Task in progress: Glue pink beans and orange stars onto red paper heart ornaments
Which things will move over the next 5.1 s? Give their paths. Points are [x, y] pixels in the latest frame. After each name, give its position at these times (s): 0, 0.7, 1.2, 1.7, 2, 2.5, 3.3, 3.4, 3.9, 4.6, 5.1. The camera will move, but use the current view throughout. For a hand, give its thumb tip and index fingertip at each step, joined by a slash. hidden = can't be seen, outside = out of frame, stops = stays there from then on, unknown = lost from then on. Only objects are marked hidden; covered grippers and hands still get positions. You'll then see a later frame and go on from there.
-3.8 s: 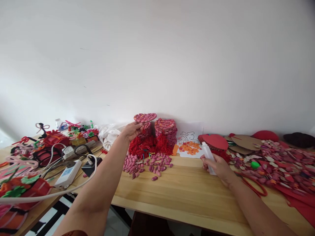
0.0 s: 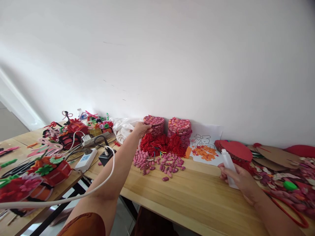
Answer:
white plastic glue bottle: [229, 168] [230, 168] [229, 168] [233, 165] [230, 164] [225, 162] [230, 163] [232, 164] [229, 161] [232, 161] [230, 162]
right hand: [220, 166]/[220, 166] [220, 166]/[220, 167] [219, 166]/[220, 167] [223, 161]/[223, 163] [221, 161]/[223, 161] [219, 162]/[222, 163] [221, 163]/[220, 161] [222, 163]/[221, 161] [221, 168]/[225, 162] stops

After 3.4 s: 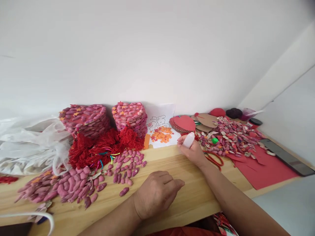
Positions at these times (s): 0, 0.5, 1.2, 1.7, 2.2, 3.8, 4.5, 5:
red paper heart with green loop and tassel: [185, 123] [185, 123] [185, 123] [185, 123] [185, 123] [163, 164] [168, 165] [168, 177]
left hand: [177, 187]/[183, 184] [176, 184]/[180, 180] [142, 146]/[141, 153] [134, 147]/[131, 153] [144, 149]/[144, 153] unknown
right hand: [178, 141]/[177, 139] [178, 147]/[180, 139] [179, 143]/[181, 138] [180, 143]/[181, 138] [190, 139]/[190, 132] [185, 165]/[192, 172] [182, 187]/[186, 192] [180, 217]/[183, 226]

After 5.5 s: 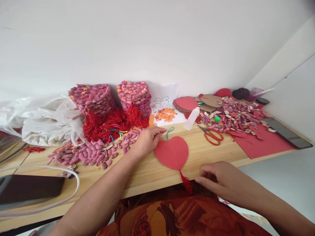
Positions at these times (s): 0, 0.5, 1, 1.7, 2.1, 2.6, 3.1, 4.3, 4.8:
red paper heart with green loop and tassel: [172, 152] [174, 151] [173, 154] [175, 160] [175, 164] [175, 162] [175, 159] [169, 154] [171, 155]
left hand: [160, 134]/[167, 132] [164, 143]/[172, 141] [164, 145]/[173, 143] [166, 151]/[176, 147] [167, 152]/[176, 150] [165, 150]/[175, 148] [164, 146]/[171, 132] [186, 178]/[187, 168] [137, 131]/[146, 130]
right hand: [196, 177]/[208, 186] [191, 175]/[181, 172] [194, 198]/[188, 202] [186, 185]/[190, 189] [182, 195]/[176, 192] [189, 191]/[176, 185] [218, 209]/[217, 216] [174, 136]/[167, 135] [178, 136]/[171, 137]

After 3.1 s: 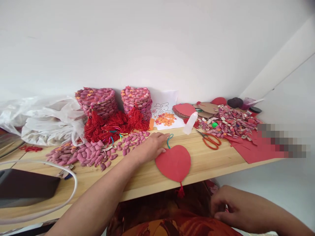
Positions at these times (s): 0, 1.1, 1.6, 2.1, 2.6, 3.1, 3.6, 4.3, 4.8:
red paper heart with green loop and tassel: [174, 163] [169, 156] stops
left hand: [164, 149]/[171, 135] [186, 180]/[187, 171] [138, 133]/[147, 133] [140, 136]/[151, 137] [128, 132]/[136, 131] [128, 135]/[134, 135] [129, 137]/[134, 136] [130, 136]/[136, 136] [131, 138]/[137, 136]
right hand: [219, 215]/[218, 222] [174, 139]/[167, 138] [178, 139]/[171, 139] [179, 138]/[172, 139] stops

